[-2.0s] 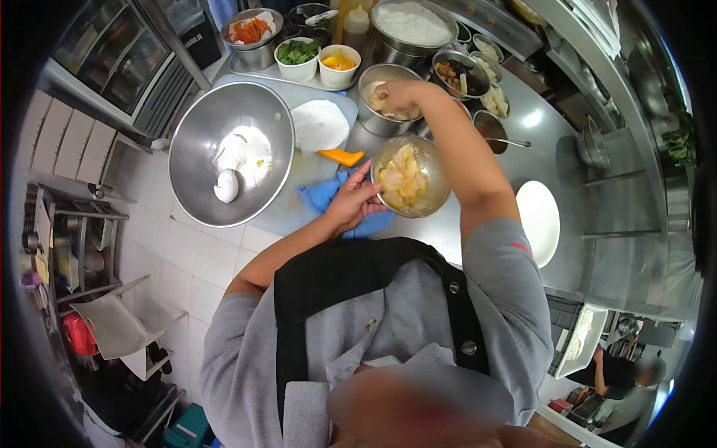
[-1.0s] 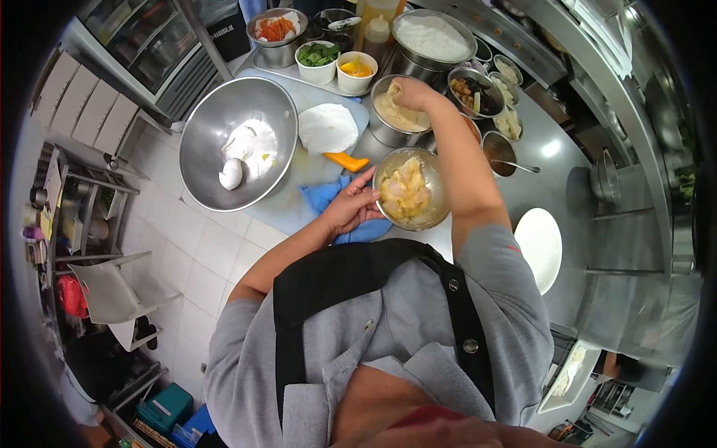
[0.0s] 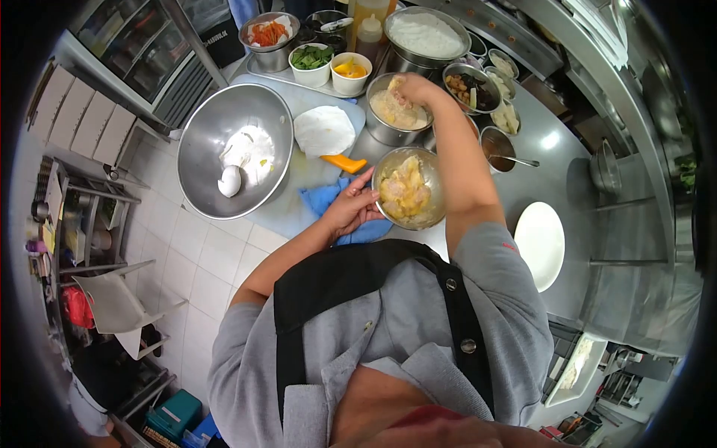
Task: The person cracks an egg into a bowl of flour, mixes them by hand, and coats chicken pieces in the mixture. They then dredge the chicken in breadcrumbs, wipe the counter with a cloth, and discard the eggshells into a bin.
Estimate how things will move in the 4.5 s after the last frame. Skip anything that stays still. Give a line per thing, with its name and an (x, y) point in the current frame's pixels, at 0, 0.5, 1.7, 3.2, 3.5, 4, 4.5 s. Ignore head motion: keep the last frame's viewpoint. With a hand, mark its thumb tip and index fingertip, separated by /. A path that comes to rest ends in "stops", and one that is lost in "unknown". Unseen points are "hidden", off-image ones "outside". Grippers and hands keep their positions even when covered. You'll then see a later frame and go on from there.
chicken piece: (395, 96) (391, 108) (390, 110) (393, 104) (392, 106) (390, 106) (398, 102)
right hand: (392, 96)/(390, 97) (391, 111)/(391, 104) (395, 112)/(389, 96) (397, 108)/(395, 92) (395, 97)/(389, 95) (393, 117)/(394, 96) (400, 103)/(400, 93)

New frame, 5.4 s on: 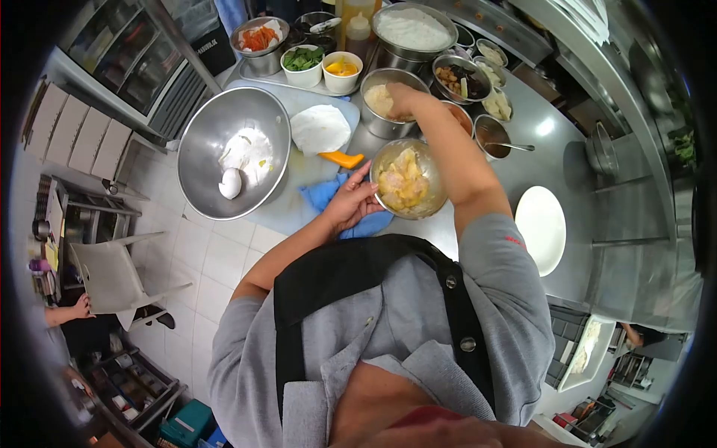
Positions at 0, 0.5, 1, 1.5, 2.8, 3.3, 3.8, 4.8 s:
chicken piece: (387, 102) (385, 101) (392, 101) (382, 102) (385, 98) (414, 94) (415, 164) (411, 176)
left hand: (376, 184)/(375, 162) (375, 186)/(377, 164) (375, 185)/(376, 163) (375, 186)/(377, 164) (374, 186)/(375, 165) (380, 186)/(379, 163) (398, 199)/(382, 170) (454, 197)/(459, 185)
right hand: (392, 113)/(388, 92) (392, 108)/(393, 96) (387, 94)/(387, 99) (383, 106)/(384, 89) (390, 110)/(389, 91) (415, 94)/(419, 76) (429, 177)/(431, 159) (423, 173)/(413, 165)

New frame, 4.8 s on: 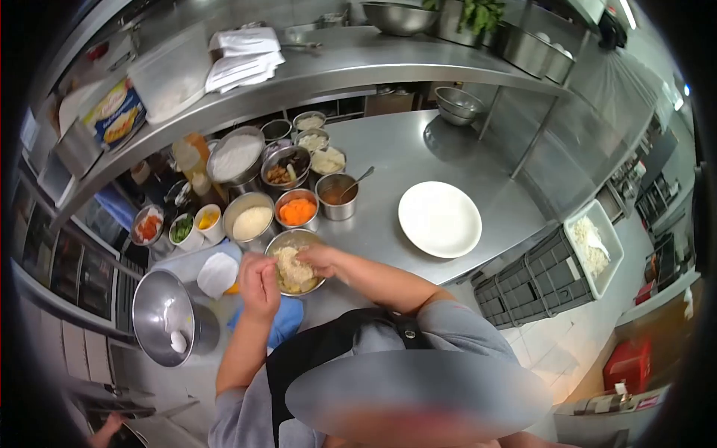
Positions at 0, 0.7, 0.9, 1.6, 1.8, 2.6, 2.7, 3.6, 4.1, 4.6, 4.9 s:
chicken piece: (294, 267) (315, 263) (326, 259) (364, 190) (366, 231) (357, 253) (354, 255) (354, 255) (354, 255) (354, 255) hidden
chicken piece: hidden hidden hidden hidden hidden hidden hidden (279, 244) (238, 207) (250, 222) (249, 226)
small steel bowl: (399, 17) (414, 33) (406, 73) (363, 251) (360, 243) (324, 250) stops
left hand: (274, 269)/(271, 259) (415, 15)/(407, 7) (463, 63)/(455, 51) (357, 281)/(357, 277) (358, 275)/(360, 269) (273, 291)/(257, 278) (277, 288)/(263, 277) (273, 288)/(259, 278) (265, 297)/(258, 289) stops
right hand: (293, 259)/(284, 259) (316, 252)/(303, 253) (336, 247)/(322, 248) (369, 188)/(357, 181) (367, 231)/(363, 220) (359, 243)/(355, 235) (341, 240)/(335, 229) (283, 241)/(276, 229) (243, 201)/(237, 191) (248, 210)/(244, 206) (251, 232)/(255, 222)

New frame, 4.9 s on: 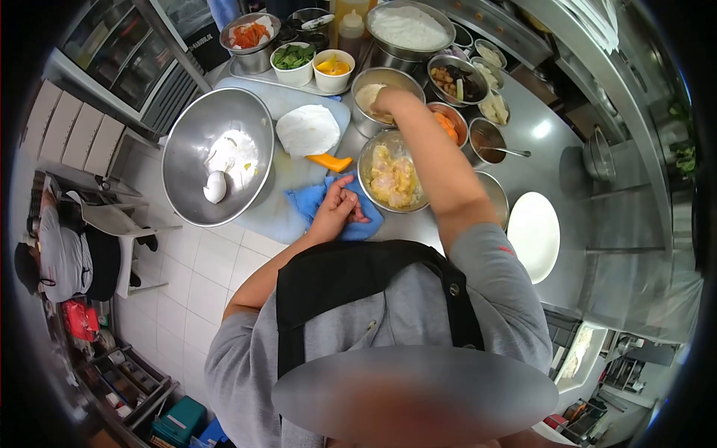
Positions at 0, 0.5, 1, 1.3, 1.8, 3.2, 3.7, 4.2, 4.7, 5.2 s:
chicken piece: (378, 103) (381, 87) (379, 101) stops
right hand: (377, 111)/(385, 104) (388, 87)/(392, 78) (382, 84)/(382, 80) (379, 94)/(382, 90) (370, 114)/(381, 105) (375, 97)/(377, 97) (384, 107)/(384, 91) (377, 98)/(379, 94) (378, 107)/(380, 96) (384, 102)/(387, 90)

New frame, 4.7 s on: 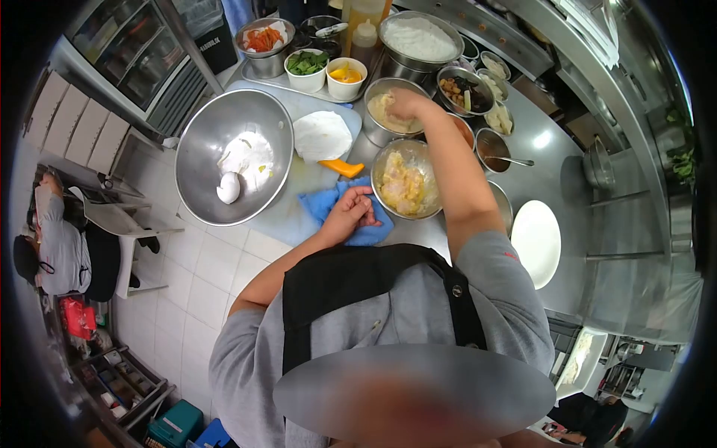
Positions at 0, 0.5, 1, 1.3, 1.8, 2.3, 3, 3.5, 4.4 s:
chicken piece: (387, 110) (388, 111) (393, 102) (386, 110) (388, 111) (393, 107) (383, 110) (396, 103) (494, 210)
right hand: (389, 116)/(391, 104) (395, 111)/(397, 100) (389, 99)/(391, 103) (387, 114)/(392, 108) (396, 113)/(397, 102) (390, 103)/(389, 100) (391, 122)/(387, 103) (397, 105)/(399, 97) (495, 208)/(497, 195)

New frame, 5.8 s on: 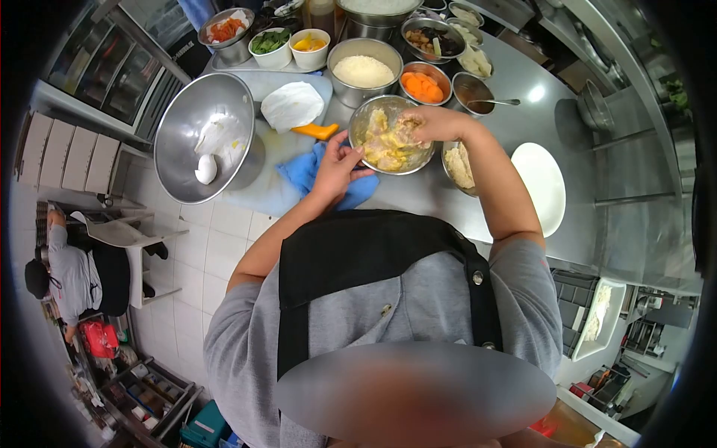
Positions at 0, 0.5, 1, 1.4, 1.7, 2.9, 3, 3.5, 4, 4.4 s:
chicken piece: (401, 132) (395, 132) (397, 119) (398, 95) (367, 50) (356, 71) (356, 72) (350, 71) (358, 73) (358, 72)
left hand: (359, 150)/(352, 135) (358, 151)/(354, 138) (348, 154)/(346, 142) stops
right hand: (411, 138)/(398, 124) (401, 140)/(386, 125) (408, 133)/(395, 109) (410, 102)/(395, 77) (371, 59)/(363, 40) (376, 77)/(356, 67) (375, 78)/(354, 68) (364, 81)/(350, 68) (358, 72)/(353, 67) (352, 62)/(357, 65)

